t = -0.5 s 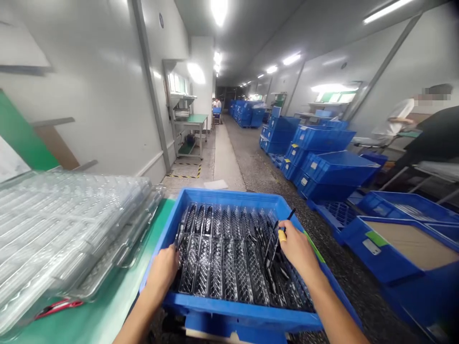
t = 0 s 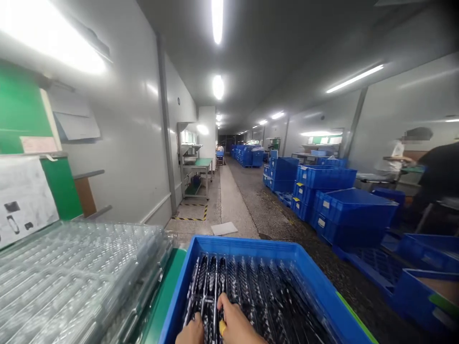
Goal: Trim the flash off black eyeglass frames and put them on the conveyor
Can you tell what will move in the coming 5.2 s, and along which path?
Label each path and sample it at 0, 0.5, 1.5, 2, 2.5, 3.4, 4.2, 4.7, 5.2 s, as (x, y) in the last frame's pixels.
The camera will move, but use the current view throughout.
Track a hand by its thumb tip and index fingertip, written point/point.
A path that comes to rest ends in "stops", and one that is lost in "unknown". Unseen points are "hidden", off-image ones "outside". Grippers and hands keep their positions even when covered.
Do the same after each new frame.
black eyeglass frame: (222, 301) outside hidden hidden hidden hidden hidden hidden hidden
black eyeglass frame: hidden hidden (299, 320) (283, 310) outside hidden hidden hidden hidden
black eyeglass frame: hidden hidden hidden hidden hidden (268, 304) (263, 327) hidden hidden
black eyeglass frame: hidden hidden hidden hidden hidden hidden hidden (274, 270) (286, 313)
left hand: (206, 337)/(202, 326) outside/(210, 336) unknown
right hand: (216, 322)/(217, 314) (214, 339)/(217, 333) (302, 327)/(307, 325) (277, 307)/(281, 305) outside (264, 296)/(267, 294) (262, 311)/(266, 308) (281, 279)/(285, 275) (282, 292)/(286, 288)

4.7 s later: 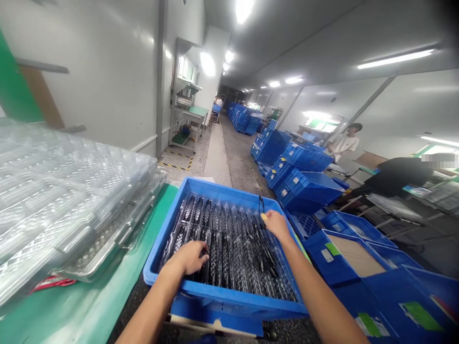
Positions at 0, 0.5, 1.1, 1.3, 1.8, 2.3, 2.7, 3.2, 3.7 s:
black eyeglass frame: (262, 214) (262, 242) (227, 208) (233, 216) (230, 219) (230, 219) hidden hidden hidden
black eyeglass frame: hidden hidden hidden hidden (269, 245) (230, 203) (228, 217) (224, 220) (232, 221)
right hand: (258, 221)/(261, 219) (255, 229)/(258, 227) (228, 214)/(229, 213) (231, 218)/(232, 216) (254, 229)/(255, 227) (229, 203)/(231, 202) (229, 215)/(232, 212) (221, 221)/(224, 217) (251, 241)/(253, 237)

